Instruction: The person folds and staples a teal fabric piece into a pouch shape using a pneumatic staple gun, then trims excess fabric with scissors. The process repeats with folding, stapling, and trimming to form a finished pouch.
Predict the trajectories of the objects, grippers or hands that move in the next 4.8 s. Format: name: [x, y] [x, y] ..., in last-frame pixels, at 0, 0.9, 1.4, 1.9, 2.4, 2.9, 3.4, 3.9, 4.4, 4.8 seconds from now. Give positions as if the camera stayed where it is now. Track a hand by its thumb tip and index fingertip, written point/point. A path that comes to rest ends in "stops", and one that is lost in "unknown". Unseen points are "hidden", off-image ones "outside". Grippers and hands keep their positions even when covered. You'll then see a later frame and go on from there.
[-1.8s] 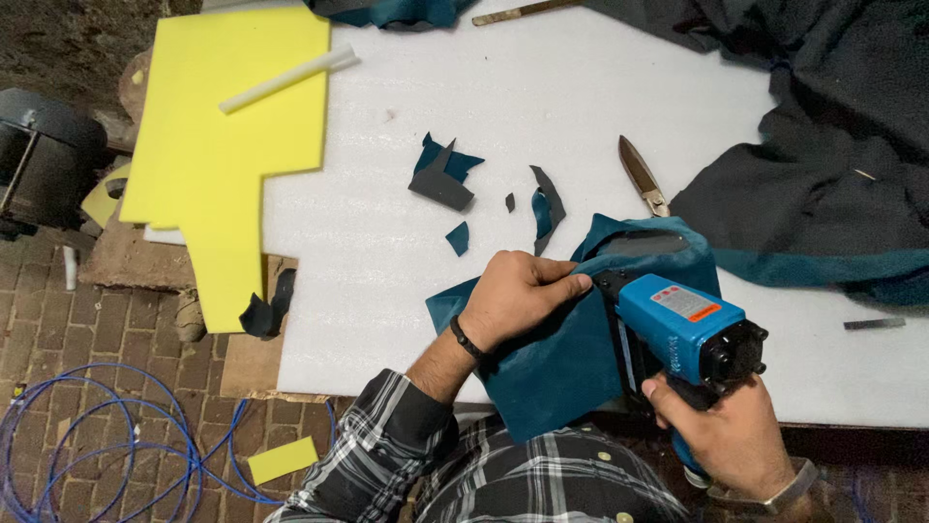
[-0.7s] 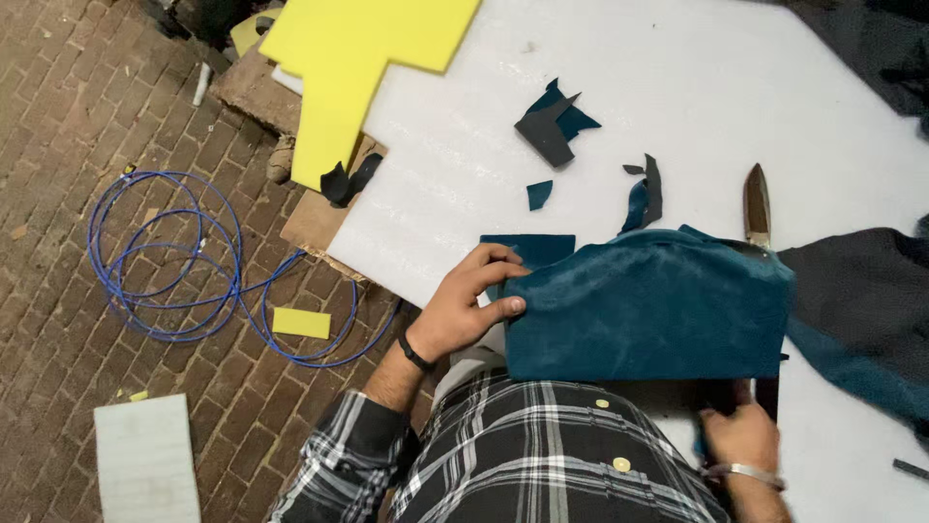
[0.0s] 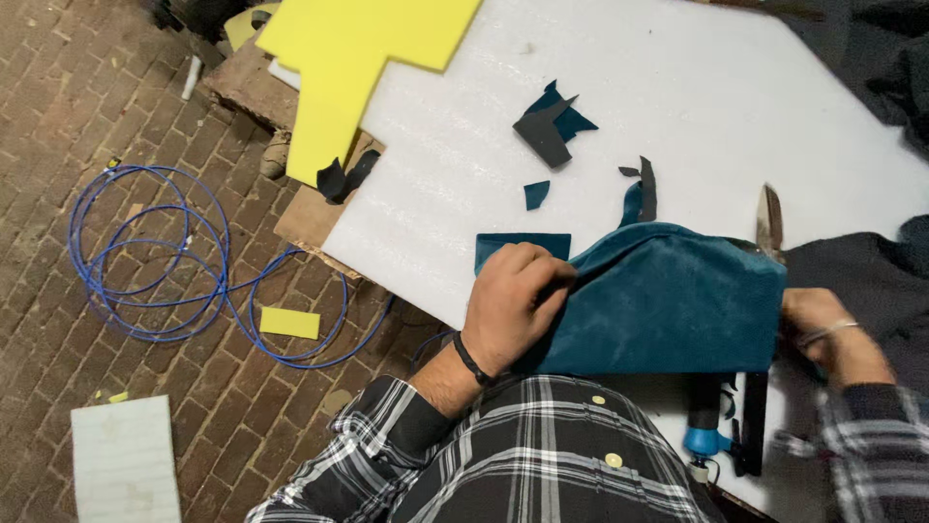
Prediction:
teal fabric-covered piece: [656, 302] [659, 296] [649, 290] [652, 297] [649, 311] [647, 327] [622, 339] [622, 340] [641, 335] [634, 331]
large brass-handled scissors: [771, 240] [674, 416] [680, 421] [691, 424] [857, 267] [736, 213] stops
left hand: [564, 290]/[569, 275] [579, 295]/[568, 298] [578, 299]/[570, 297] [568, 307]/[570, 296] [558, 288]/[552, 269] [526, 339]/[521, 294] [580, 325]/[565, 296] [568, 317]/[564, 316] [600, 298]/[591, 291] [599, 292]/[592, 284]
right hand: [745, 275]/[742, 289] [689, 520]/[700, 519] outside outside [785, 315]/[823, 352] [768, 214]/[775, 187] [619, 307]/[607, 270] [611, 298]/[620, 280] [636, 294]/[626, 270] [619, 277]/[630, 259]

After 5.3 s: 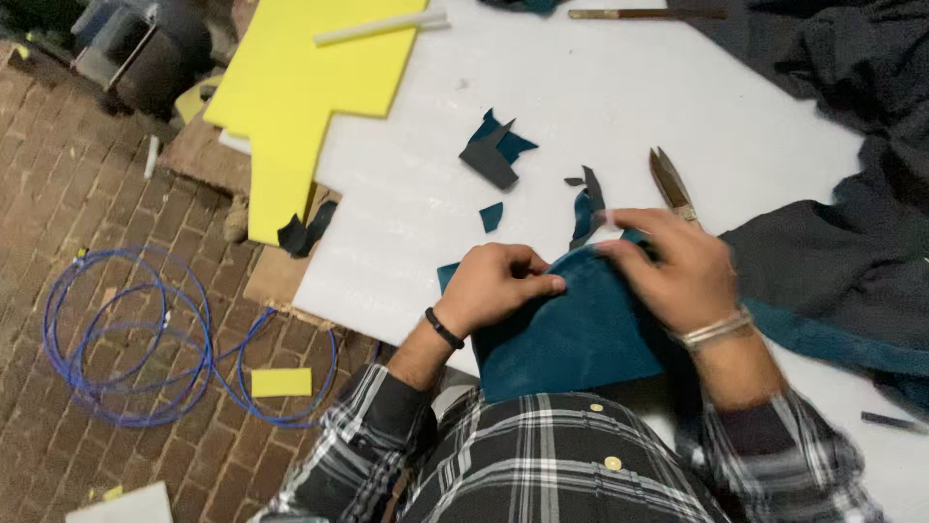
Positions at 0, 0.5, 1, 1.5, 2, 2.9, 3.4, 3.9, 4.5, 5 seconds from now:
teal fabric-covered piece: [581, 331] [599, 313] [579, 320] [573, 322] [571, 329] [582, 294] [564, 306] [553, 311] [517, 266] [521, 241]
blue pneumatic staple gun: [708, 387] [713, 373] [679, 340] [671, 317] [645, 332] [667, 355] [573, 254] [607, 303] [695, 305] [700, 335]
large brass-handled scissors: [678, 199] [678, 199] [678, 199] [678, 199] [678, 199] [678, 199] [678, 199] [678, 199] [678, 199] [690, 224]
left hand: [561, 286]/[545, 279] [560, 279]/[547, 275] [563, 279]/[548, 275] [573, 289]/[555, 282] [552, 305]/[563, 274] [501, 313]/[495, 296] [479, 304]/[482, 264] [459, 320]/[461, 303] [448, 310]/[456, 266] [480, 130]/[491, 134]
right hand: [616, 255]/[624, 229] [682, 385]/[731, 351] [664, 410]/[683, 382] [665, 381]/[674, 361] [641, 393]/[661, 380] [636, 409]/[659, 391] [564, 311]/[592, 242] [589, 366]/[640, 309] [674, 371]/[718, 313] [700, 278]/[709, 251]

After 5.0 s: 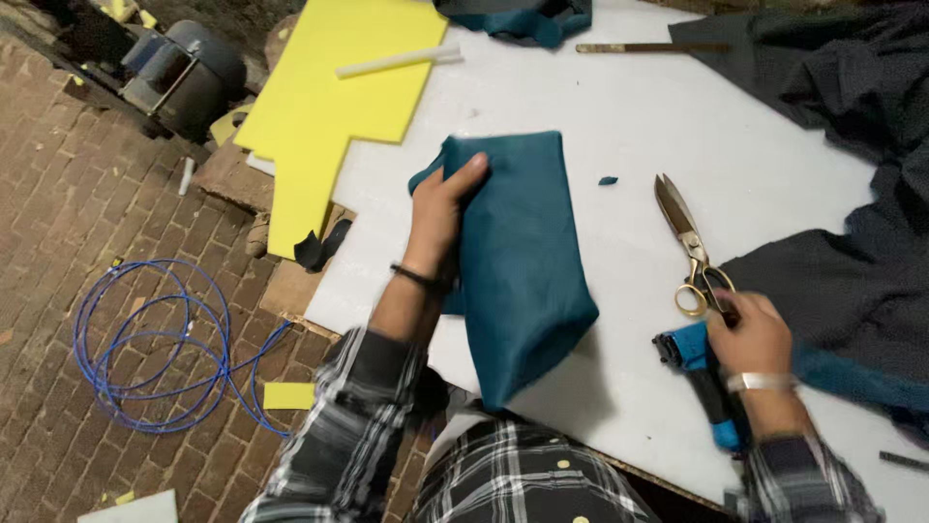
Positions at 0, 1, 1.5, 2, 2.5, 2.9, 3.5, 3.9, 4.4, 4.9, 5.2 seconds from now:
teal fabric-covered piece: [520, 261] [495, 216] [499, 212] [494, 198] [490, 208] [490, 206] [521, 223] [506, 224] [478, 271] [498, 300] [484, 260]
large brass-handled scissors: [692, 250] [560, 436] [557, 394] [554, 351] [562, 306] [565, 268] [516, 223] [511, 203] [643, 298] [598, 226] [598, 226]
left hand: [482, 157]/[494, 161] [442, 238]/[472, 221] [461, 249]/[493, 238] [463, 252]/[501, 233] [466, 264]/[507, 248] [478, 270]/[508, 257] [491, 304]/[507, 270] [467, 153]/[487, 166] [474, 270]/[510, 255] [459, 293]/[500, 261] [484, 265]/[485, 213]
right hand: [703, 303]/[712, 277] [578, 486]/[591, 488] unknown

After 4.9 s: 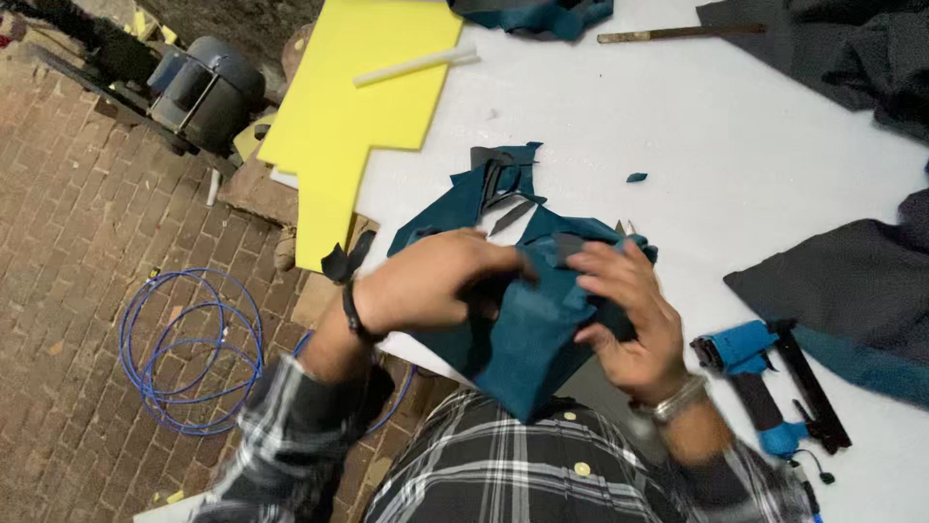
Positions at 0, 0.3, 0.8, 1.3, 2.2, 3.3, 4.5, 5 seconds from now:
teal fabric-covered piece: [530, 320] [515, 283] [510, 243] [508, 240] [515, 246] [528, 276] [524, 286] [536, 273]
blue pneumatic staple gun: [762, 375] [762, 375] [762, 375] [762, 375] [762, 375] [759, 365] [652, 276] [659, 294]
left hand: [489, 314]/[531, 280] [516, 289]/[515, 236] [503, 245]/[492, 194] [481, 226]/[472, 211] [504, 235]/[487, 214] [510, 271]/[503, 254] [495, 293]/[472, 255] [494, 286]/[478, 243]
right hand: [575, 330]/[598, 281] [538, 298]/[560, 255] [527, 268]/[544, 252] [527, 251]/[529, 255] [531, 245]/[547, 232] [699, 339]/[753, 337] [637, 333]/[645, 292] [638, 347]/[657, 320]

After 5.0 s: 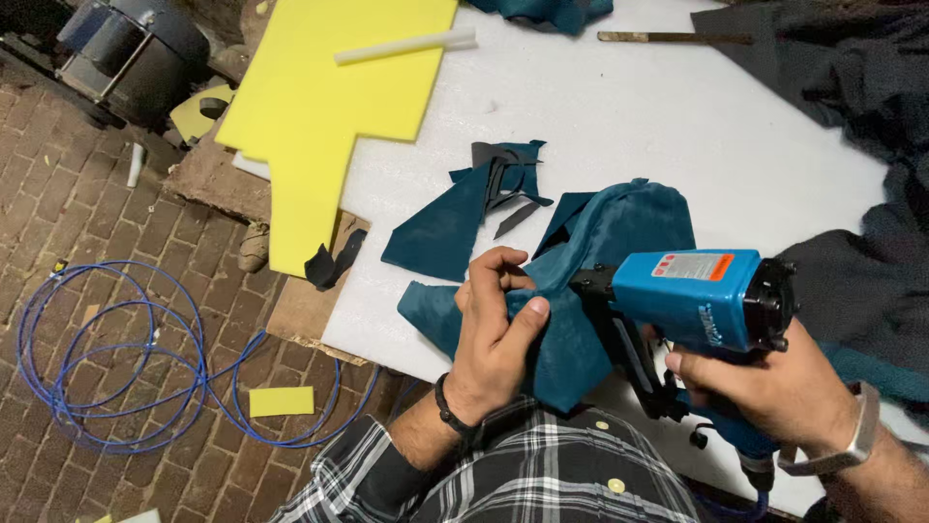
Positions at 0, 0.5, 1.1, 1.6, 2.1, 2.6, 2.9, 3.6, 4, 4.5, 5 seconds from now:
teal fabric-covered piece: [588, 291] [592, 286] [651, 276] [662, 286] [663, 281] [659, 283] [660, 275] [676, 285] [674, 273] [678, 285] [671, 286]
blue pneumatic staple gun: [685, 305] [700, 300] [779, 393] [809, 428] [805, 422] [795, 432] [763, 430] [803, 489] [820, 509] [819, 320] [800, 317]
left hand: [542, 305]/[517, 256] [572, 310]/[532, 262] [645, 288]/[628, 278] [698, 377]/[649, 331] [681, 354]/[665, 336] [669, 364]/[658, 347] [661, 338]/[651, 327] [659, 298]/[654, 277] [715, 368]/[687, 339] [709, 372]/[694, 351] [707, 344]/[677, 339]
right hand: [674, 362]/[685, 332] [681, 365]/[688, 331] [733, 437]/[770, 405] [751, 465]/[778, 444] [738, 475]/[747, 429] [724, 505]/[717, 472] [720, 465]/[735, 445] [747, 478]/[768, 466] [752, 480]/[772, 472] [732, 360]/[758, 334] [706, 358]/[740, 340]

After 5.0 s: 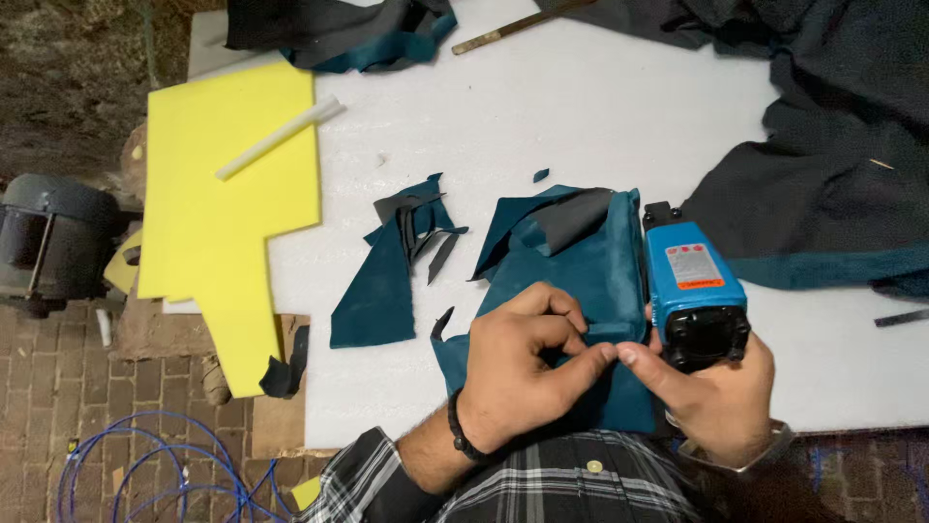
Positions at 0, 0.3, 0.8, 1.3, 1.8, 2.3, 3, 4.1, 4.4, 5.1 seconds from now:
teal fabric-covered piece: [569, 298] [578, 300] [589, 299] [577, 293] [581, 295] [541, 390] [556, 381] [556, 375] [552, 376] [532, 387]
blue pneumatic staple gun: [694, 283] [710, 286] [813, 361] [762, 400] [753, 391] [733, 305] hidden hidden hidden [682, 354]
left hand: [608, 353]/[583, 356] [619, 352]/[581, 342] [634, 308]/[579, 312] [644, 312]/[597, 293] [642, 310]/[606, 270] [586, 331]/[560, 315] [544, 418]/[492, 378] [507, 386]/[482, 391] [511, 388]/[479, 392] [514, 394]/[484, 393]
right hand: [630, 350]/[657, 318] [650, 333]/[679, 320] [737, 371]/[762, 367] [710, 410]/[735, 410] [722, 408]/[747, 406] [707, 322]/[734, 299] [597, 356]/[590, 311] [598, 336]/[614, 327] [594, 332]/[613, 325] [525, 381]/[552, 364]

